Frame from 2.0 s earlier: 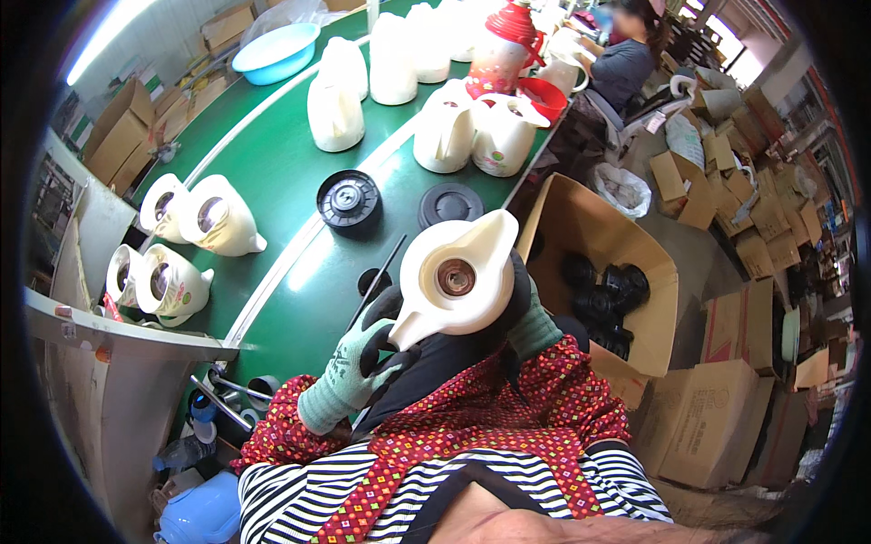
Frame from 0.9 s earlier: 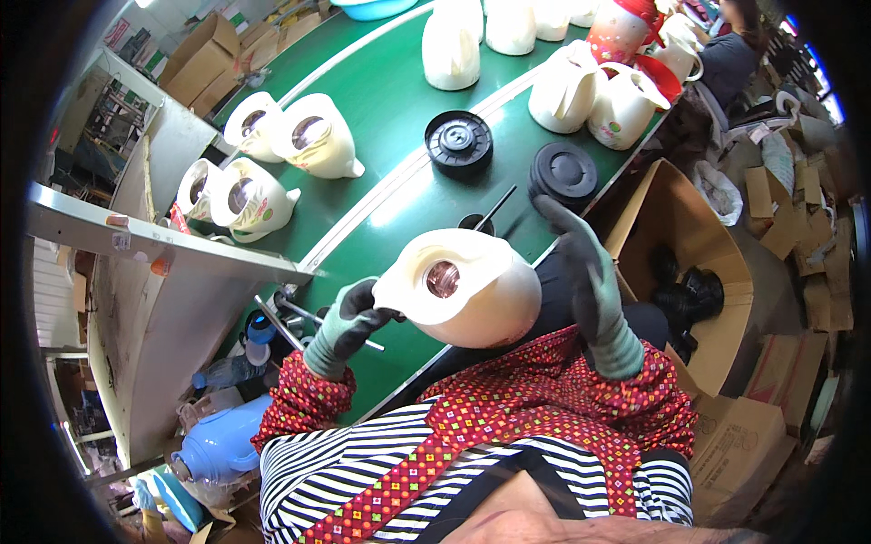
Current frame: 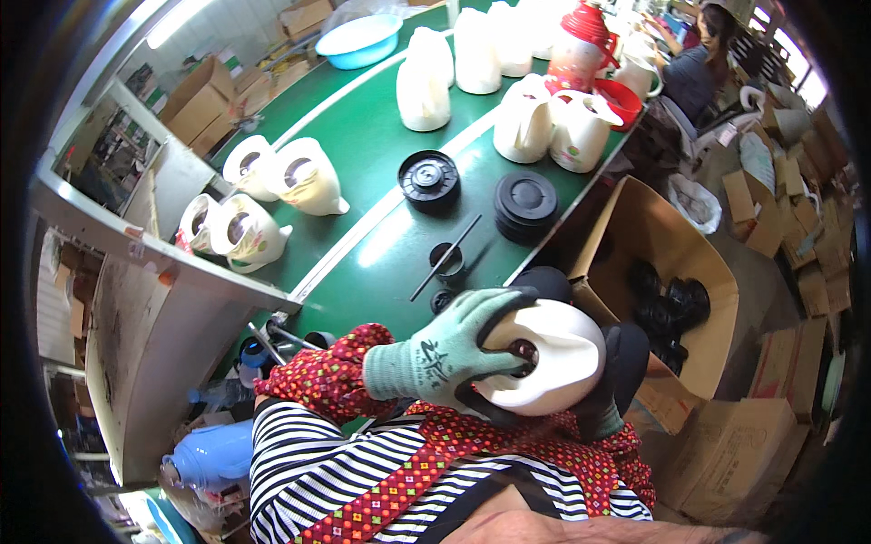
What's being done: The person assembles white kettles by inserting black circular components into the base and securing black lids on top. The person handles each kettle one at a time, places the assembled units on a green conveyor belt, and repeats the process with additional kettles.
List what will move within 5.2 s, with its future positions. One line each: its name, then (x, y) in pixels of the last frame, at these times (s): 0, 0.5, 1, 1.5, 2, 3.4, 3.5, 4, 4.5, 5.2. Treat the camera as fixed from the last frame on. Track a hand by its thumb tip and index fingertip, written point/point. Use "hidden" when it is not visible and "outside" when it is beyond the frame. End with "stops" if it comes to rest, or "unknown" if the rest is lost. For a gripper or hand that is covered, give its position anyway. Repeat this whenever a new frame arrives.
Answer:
white kettle with flower logo: (539, 358) (538, 351) (542, 332) (577, 326) (591, 347) (616, 317) stops
metal socket wrench with crossbar: (446, 258) (446, 258) (446, 258) (446, 258) (446, 258) (612, 295) (609, 294) (607, 306) (612, 297) (628, 271)
left hand: (488, 408)/(527, 359) (486, 397)/(501, 344) (500, 373)/(502, 317) (562, 390)/(534, 275) (468, 336)/(461, 267) (595, 266)/(606, 259) (597, 275)/(604, 267) (586, 288)/(590, 277) (579, 297)/(602, 258) (702, 356)/(686, 347)
right hand: (609, 340)/(567, 322) (580, 352)/(576, 318) (585, 339)/(583, 312) (635, 294)/(603, 295) (632, 299)/(625, 306) (630, 317)/(631, 298) (625, 324)/(628, 299) (623, 302)/(623, 303) (605, 280)/(606, 304) (563, 248)/(547, 258)

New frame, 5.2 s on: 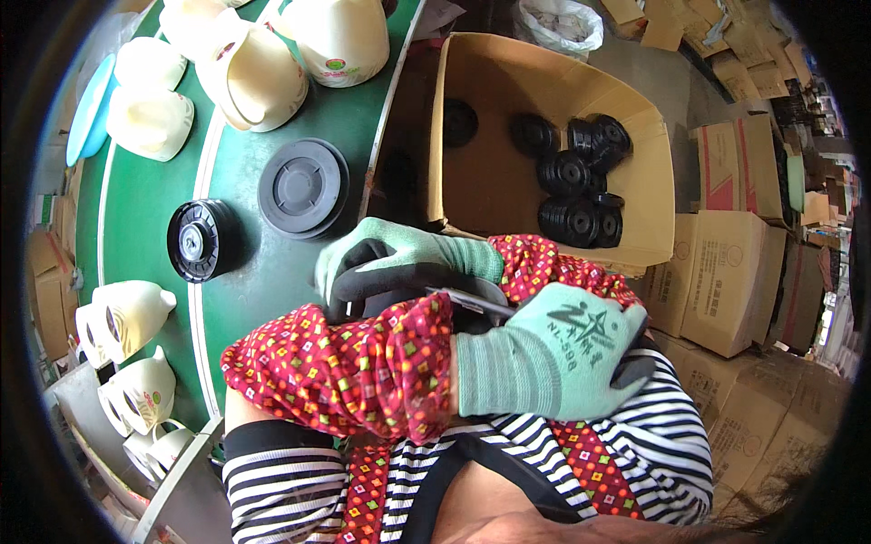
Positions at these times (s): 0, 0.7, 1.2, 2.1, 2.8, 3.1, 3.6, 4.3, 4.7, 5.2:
white kettle with flower logo: (460, 412) (455, 418) (515, 337) (571, 391) (546, 404) (535, 419) (509, 453) (447, 487) (504, 455) (515, 454)
black round kettle base: (455, 360) (453, 346) (600, 311) hidden hidden hidden (635, 402) (564, 467) hidden hidden
metal socket wrench with crossbar: (465, 305) (248, 327) (256, 334) stops
left hand: (635, 375)/(610, 341) (316, 298)/(310, 281) (419, 406)/(396, 331) (515, 468)/(452, 370) (492, 436)/(474, 376) (477, 439)/(458, 380) (432, 394)/(410, 351) (403, 387)/(424, 345) (448, 440)/(400, 392) (439, 439)/(408, 378)
right hand: (355, 291)/(347, 307) (453, 383)/(418, 303) (572, 302)/(568, 264) (618, 321)/(626, 275) (614, 329)/(603, 292) (619, 337)/(604, 302) (605, 389)/(612, 328) (566, 471)/(578, 389) (637, 358)/(588, 323) (651, 379)/(634, 318)

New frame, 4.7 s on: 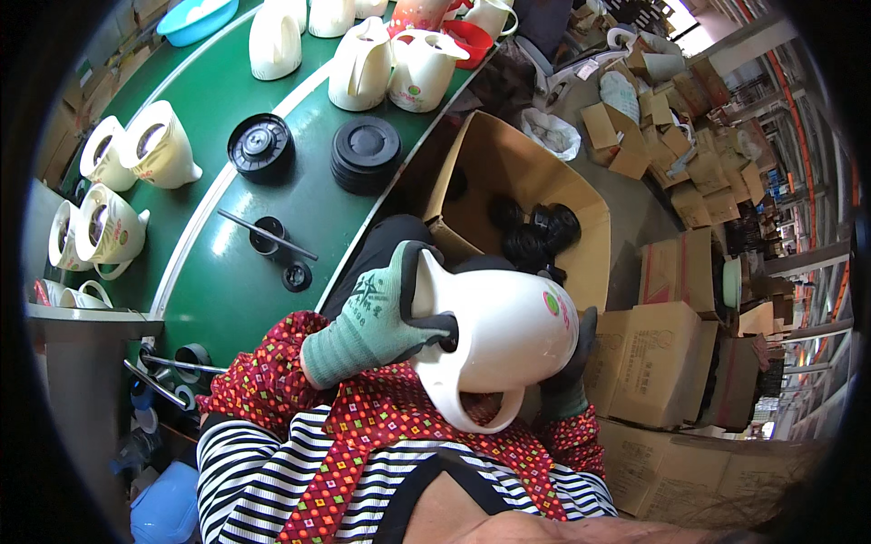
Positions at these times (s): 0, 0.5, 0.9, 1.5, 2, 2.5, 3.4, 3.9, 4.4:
white kettle with flower logo: (498, 333) (514, 317) (514, 315) (484, 346) (489, 343) (476, 354) (440, 272) (425, 278) (437, 261)
black round kettle base: hidden hidden hidden hidden hidden hidden (540, 292) (519, 303) (530, 296)
left hand: (446, 323)/(425, 254) (447, 302)/(431, 252) (463, 319)/(446, 250) (447, 329)/(455, 276) (443, 325)/(452, 271) (430, 355)/(469, 286) (370, 278)/(367, 250) (358, 252)/(360, 222) (366, 260)/(365, 226)
right hand: (588, 313)/(549, 284) (603, 309)/(583, 271) (542, 306)/(519, 276) (490, 329)/(467, 307) (518, 318)/(495, 298) (475, 322)/(439, 319) (536, 326)/(545, 239) (523, 284)/(503, 259) (506, 301)/(528, 251)

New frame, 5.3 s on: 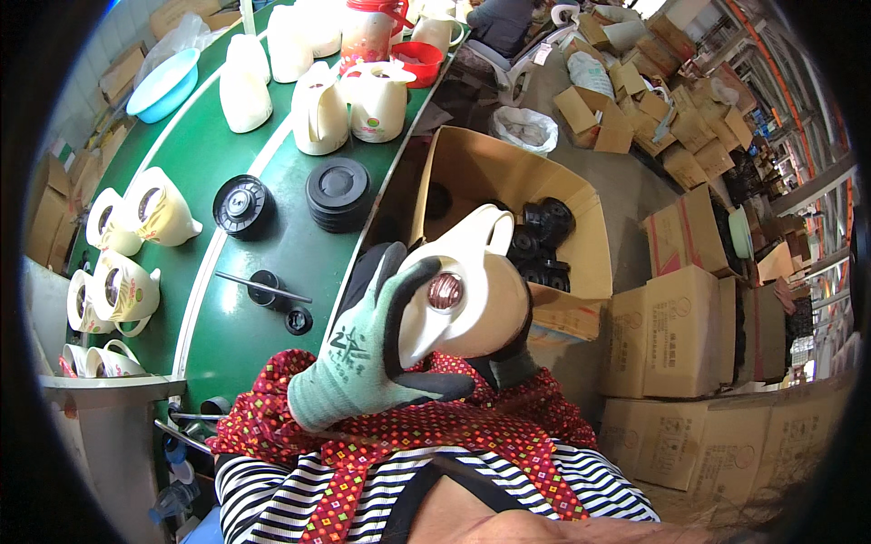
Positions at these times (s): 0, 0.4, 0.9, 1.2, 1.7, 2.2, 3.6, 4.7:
white kettle with flower logo: (465, 291) (445, 315) (424, 290) (385, 299) (424, 287) (392, 281) (275, 304) (443, 325)
black round kettle base: hidden hidden (501, 297) (445, 306) (510, 291) (467, 285) (373, 284) (299, 255)
left hand: (454, 375)/(427, 264) (412, 348)/(413, 304) (365, 305)/(364, 279) (363, 320)/(364, 284) (366, 339)/(338, 255) (333, 308)/(322, 279) (218, 331)/(220, 298) (399, 355)/(380, 303)
right hand: (490, 290)/(474, 265) (515, 284)/(472, 278) (487, 282)/(486, 248) (441, 356)/(444, 274) (521, 250)/(480, 242) (488, 273)/(477, 232) (369, 303)/(362, 255) (441, 324)/(418, 299)

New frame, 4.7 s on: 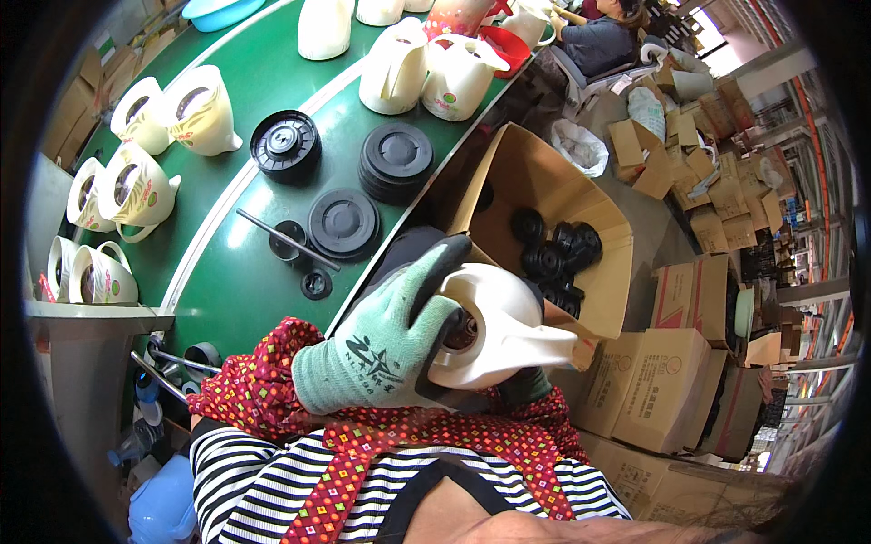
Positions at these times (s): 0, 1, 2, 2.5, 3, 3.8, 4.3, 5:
white kettle with flower logo: (490, 329) (351, 266) (359, 250) (409, 254) (426, 270) (438, 265) (443, 275) (454, 288)
black round kettle base: (397, 151) (397, 151) (443, 236) (508, 271) (522, 287) (529, 277) (525, 285) (536, 312)
left hand: (450, 355)/(451, 296) (268, 281)/(306, 262) (287, 274)/(321, 250) (323, 277)/(348, 239) (346, 312)/(364, 247) (363, 303)/(356, 239) (375, 304)/(378, 253) (389, 323)/(395, 257)
right hand: (477, 324)/(457, 291) (447, 207)/(412, 200) (422, 288)/(447, 188) (484, 327)/(519, 223) (495, 346)/(541, 235) (538, 261)/(535, 214) (531, 279)/(523, 235) (540, 280)/(505, 247)

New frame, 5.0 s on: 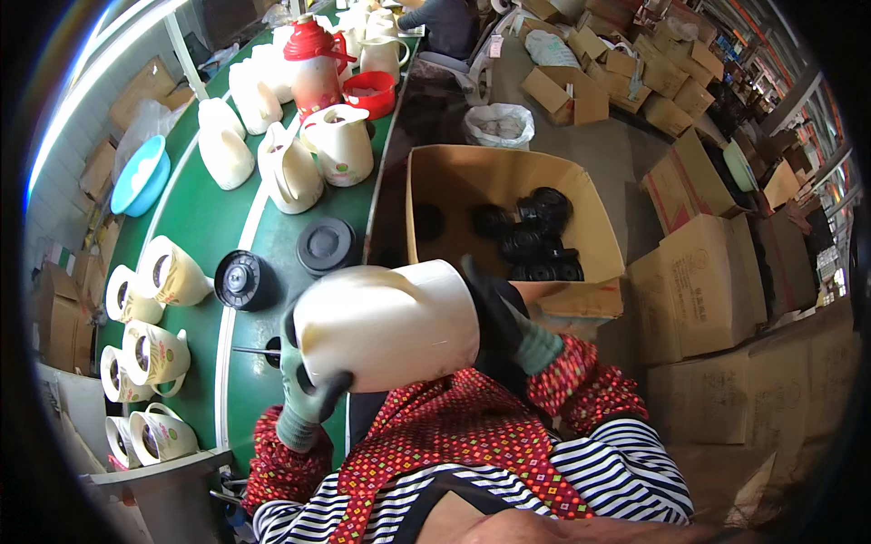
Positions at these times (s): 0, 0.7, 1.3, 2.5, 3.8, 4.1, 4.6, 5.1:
white kettle with flower logo: (388, 326) (405, 318) (384, 337) (347, 340) (206, 172) (213, 181) (201, 179) (201, 179)
black round kettle base: (476, 307) (496, 308) hidden (418, 325) hidden hidden hidden hidden
white kettle with flower logo: (173, 273) (173, 273) (173, 273) (173, 273) (173, 273) (173, 273) (173, 273) (179, 228)
left hand: (354, 376)/(331, 327) (396, 383)/(369, 328) (434, 379)/(361, 321) (301, 347)/(330, 318) (204, 174)/(215, 169) (228, 186)/(232, 176) (188, 275)/(164, 258) (189, 287)/(179, 267)
right hand: (455, 282)/(422, 269) (434, 319)/(425, 286) (394, 320)/(362, 299) (423, 378)/(390, 310) (401, 295)/(407, 237) (400, 299)/(399, 244) (392, 297)/(383, 258) (283, 232)/(280, 175)

